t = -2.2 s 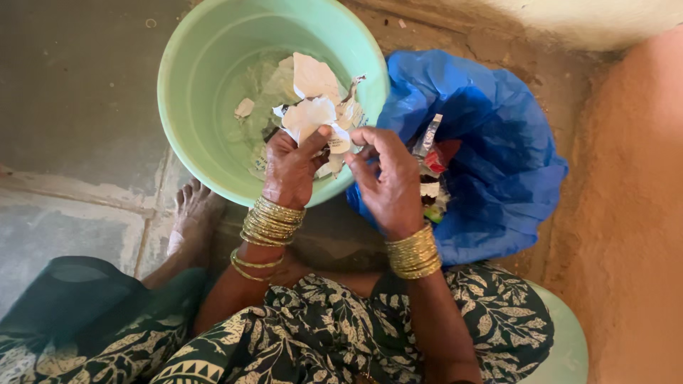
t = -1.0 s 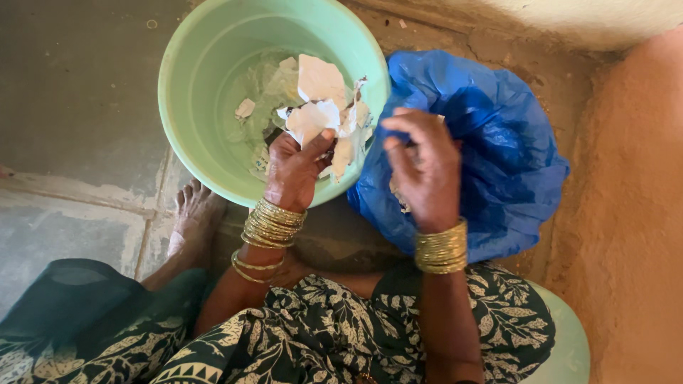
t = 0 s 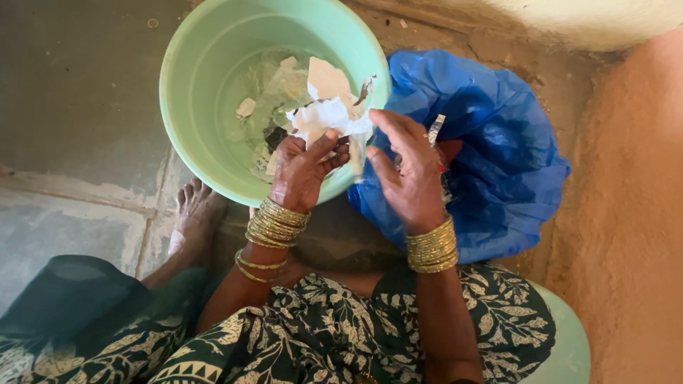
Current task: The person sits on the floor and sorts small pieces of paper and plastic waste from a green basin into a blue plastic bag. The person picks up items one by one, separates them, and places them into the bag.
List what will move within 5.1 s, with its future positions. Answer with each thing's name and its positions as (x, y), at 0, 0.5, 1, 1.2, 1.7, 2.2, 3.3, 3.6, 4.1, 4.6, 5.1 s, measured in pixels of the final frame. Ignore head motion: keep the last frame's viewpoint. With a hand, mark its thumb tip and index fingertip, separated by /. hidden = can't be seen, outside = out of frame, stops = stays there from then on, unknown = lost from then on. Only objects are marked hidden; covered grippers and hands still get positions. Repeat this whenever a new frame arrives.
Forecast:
handful of paper and plastic scraps: (331, 112) (330, 116) (336, 124) (338, 128) (344, 136) (357, 161) (349, 148) (347, 144) (347, 141) (347, 131) (353, 135)
large torn white paper: (320, 118) (327, 114) (333, 116) (334, 122) (343, 124) (358, 118) (481, 129) (421, 158) hidden hidden hidden
left hand: (330, 136)/(336, 135) (330, 135)/(334, 135) (337, 140)/(343, 135) (342, 143)/(347, 131) (348, 158)/(346, 136) (353, 161)/(360, 140) (340, 154)/(345, 135) (336, 149)/(340, 129) (335, 147)/(339, 126) (334, 145)/(337, 127) (341, 147)/(343, 126)
right hand: (370, 150)/(374, 113) (361, 151)/(368, 110) (398, 133)/(382, 103) (402, 130)/(382, 101) (417, 126)/(390, 96) (439, 124)/(410, 88) (569, 135)/(549, 113) (467, 139)/(473, 133) (350, 162)/(368, 142) (345, 158)/(351, 150) (412, 149)/(425, 123)

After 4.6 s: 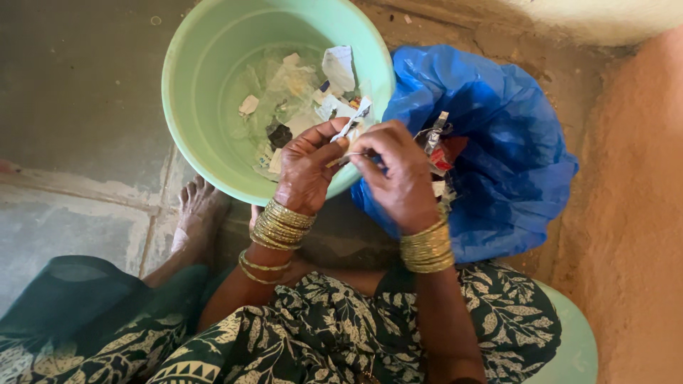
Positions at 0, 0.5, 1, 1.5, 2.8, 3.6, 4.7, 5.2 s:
handful of paper and plastic scraps: (354, 128) (360, 132) (354, 135) (346, 129) (347, 122) (334, 120) (351, 138) (338, 126)
clear bubble wrap piece: hidden hidden hidden hidden hidden hidden (336, 127) (437, 141)
left hand: (341, 142)/(344, 124) (348, 145)/(351, 124) (339, 142)/(343, 122) (336, 140)/(340, 124) (335, 137)/(341, 122) (323, 132)/(329, 116) (338, 159)/(353, 146) (328, 145)/(336, 132)
right hand: (352, 155)/(358, 148) (420, 147)/(434, 120) (379, 152)/(367, 121) (355, 158)/(350, 136) (450, 144)/(469, 112) (454, 133)/(461, 130) (362, 157)/(367, 108) (463, 135)/(471, 120)

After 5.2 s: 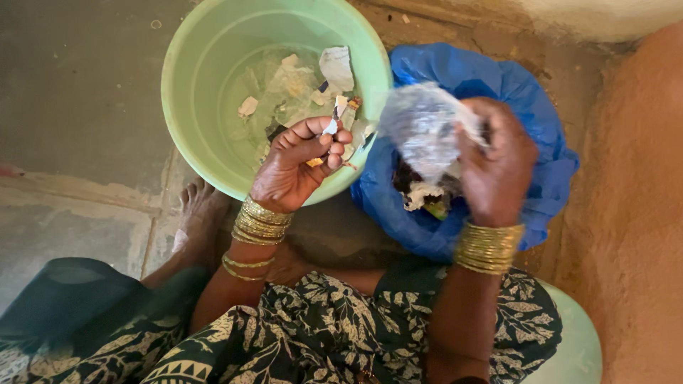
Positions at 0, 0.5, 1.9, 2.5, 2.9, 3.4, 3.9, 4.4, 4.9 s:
handful of paper and plastic scraps: (335, 119) (333, 115) (354, 136) hidden hidden hidden hidden hidden hidden
clear bubble wrap piece: (429, 128) (435, 156) stops
white, red and yellow packet: hidden hidden hidden hidden hidden hidden (334, 74) (353, 71) (386, 74)
long bubble wrap strip: hidden hidden hidden hidden hidden hidden (316, 119) (318, 99) (337, 99)
left hand: (325, 139)/(333, 127) (325, 135)/(333, 121) (350, 145)/(352, 134) (319, 152)/(309, 108) (322, 169)/(334, 113) (321, 127)/(324, 123) (295, 125)/(299, 100) (300, 127)/(308, 99) (295, 124)/(300, 99)
right hand: (461, 125)/(468, 110) (425, 138)/(436, 109) (368, 161)/(368, 124) (445, 145)/(452, 124) (428, 148)/(437, 122) (423, 138)/(431, 115) (346, 139)/(349, 110) (342, 136)/(347, 93) (374, 129)/(379, 90)

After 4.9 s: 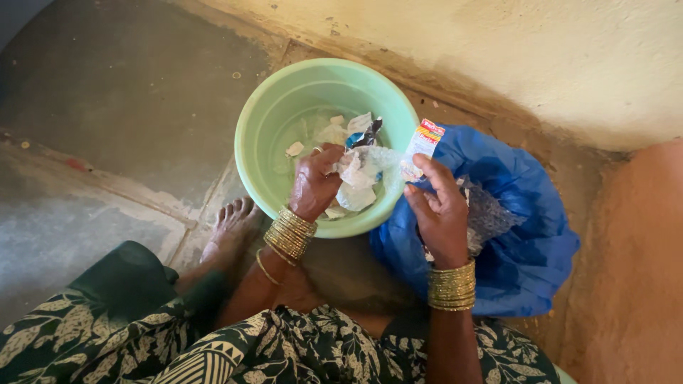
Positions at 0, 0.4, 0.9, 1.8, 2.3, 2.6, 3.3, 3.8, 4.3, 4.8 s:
white, red and yellow packet: (424, 146) (458, 141) (488, 161) (459, 177) hidden hidden hidden hidden hidden hidden
long bubble wrap strip: (382, 160) (401, 158) (435, 185) (428, 200) (466, 212) (449, 228) (449, 228) (449, 228) (449, 228) hidden
square bubble wrap piece: (355, 194) (356, 194) (359, 197) (363, 200) (369, 200) (378, 202) (400, 191) (471, 204) (475, 197) (461, 224)
crumpled white plastic film: (352, 167) (351, 169) (351, 171) (356, 173) (361, 175) (367, 176) (351, 163) (350, 162) (351, 165) (362, 180)
dark brown and white wrapper strip: (370, 132) (364, 135) (359, 138) (363, 139) (366, 138) (375, 140) (363, 129) (359, 128) (361, 132) (377, 145)
blue wrapper: (356, 140) (361, 141) (373, 164) (369, 152) (372, 151) (364, 143) (373, 155) (375, 164) (377, 166) (366, 153)
left hand: (337, 173)/(346, 154) (334, 177)/(343, 156) (337, 177)/(343, 158) (344, 178)/(346, 161) (352, 176)/(348, 161) (357, 179)/(357, 164) (353, 175)/(350, 165) (350, 172)/(349, 160) (351, 176)/(348, 165) (350, 187)/(354, 170)
right hand: (407, 188)/(416, 158) (438, 186)/(451, 157) (486, 188)/(491, 171) (478, 199)/(482, 192) (509, 205)/(516, 193) (449, 191)/(461, 171) (409, 194)/(420, 164) (486, 205)/(491, 189) (489, 206)/(499, 209) (474, 201)/(471, 188)

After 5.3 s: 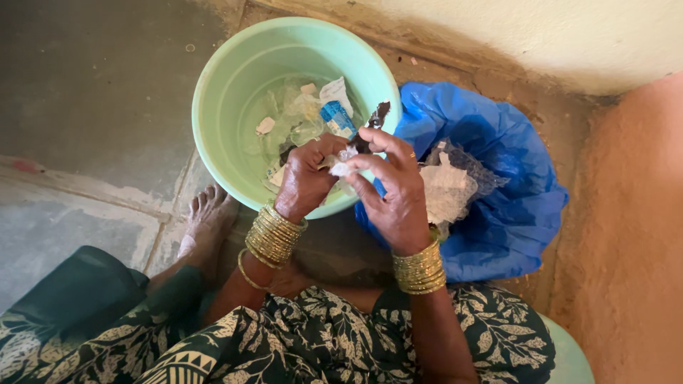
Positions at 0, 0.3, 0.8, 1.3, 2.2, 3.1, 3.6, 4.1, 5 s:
crumpled white plastic film: (344, 163) (379, 161) (463, 183) (440, 206) stops
dark brown and white wrapper strip: (372, 125) (365, 128) (358, 125) (374, 128) (345, 119) (421, 141) (449, 144) stops
small cream paper scrap: hidden hidden hidden hidden (325, 171) (311, 159) (304, 152) (315, 159) hidden
left hand: (344, 167)/(349, 150) (347, 169)/(347, 157) (335, 162)/(343, 153) (354, 171)/(353, 158) (328, 143)/(339, 127) (321, 142)/(327, 128) (283, 118)/(324, 118) (289, 125)/(336, 123) (369, 248)/(368, 257)
right hand: (347, 174)/(351, 158) (413, 150)/(412, 142) (467, 169)/(483, 144) (357, 171)/(359, 146) (341, 185)/(346, 163) (440, 164)/(446, 152) (495, 192)/(503, 183) (418, 177)/(424, 165) (443, 172)/(460, 150)

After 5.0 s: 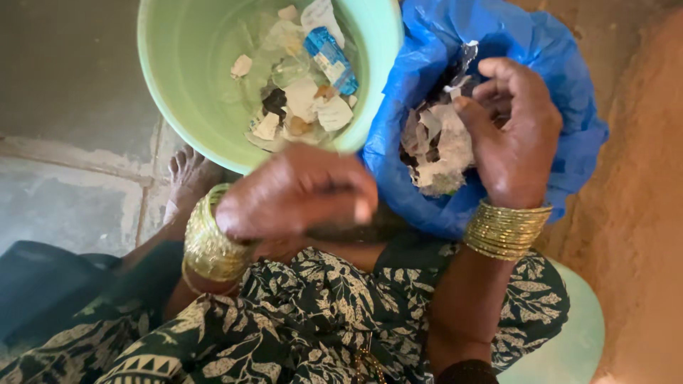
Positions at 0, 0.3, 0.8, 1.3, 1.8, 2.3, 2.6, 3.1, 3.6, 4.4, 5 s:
left hand: (366, 203)/(365, 212) (351, 251)/(353, 235) (336, 243)/(324, 243) (391, 215)/(396, 218) (340, 160)/(330, 141) (353, 241)/(350, 230) (333, 256)/(313, 242) (343, 274)/(321, 265) (356, 236)/(341, 238) (310, 204)/(308, 198) (214, 193)/(218, 164)
right hand: (456, 102)/(480, 71) (442, 101)/(461, 74) (424, 102)/(439, 76) (418, 105)/(431, 76) (430, 95)/(446, 67) (432, 90)/(449, 62) (428, 94)/(443, 68) (429, 89)/(442, 60) (419, 98)/(431, 67) (427, 95)/(440, 65) (317, 217)/(316, 212)

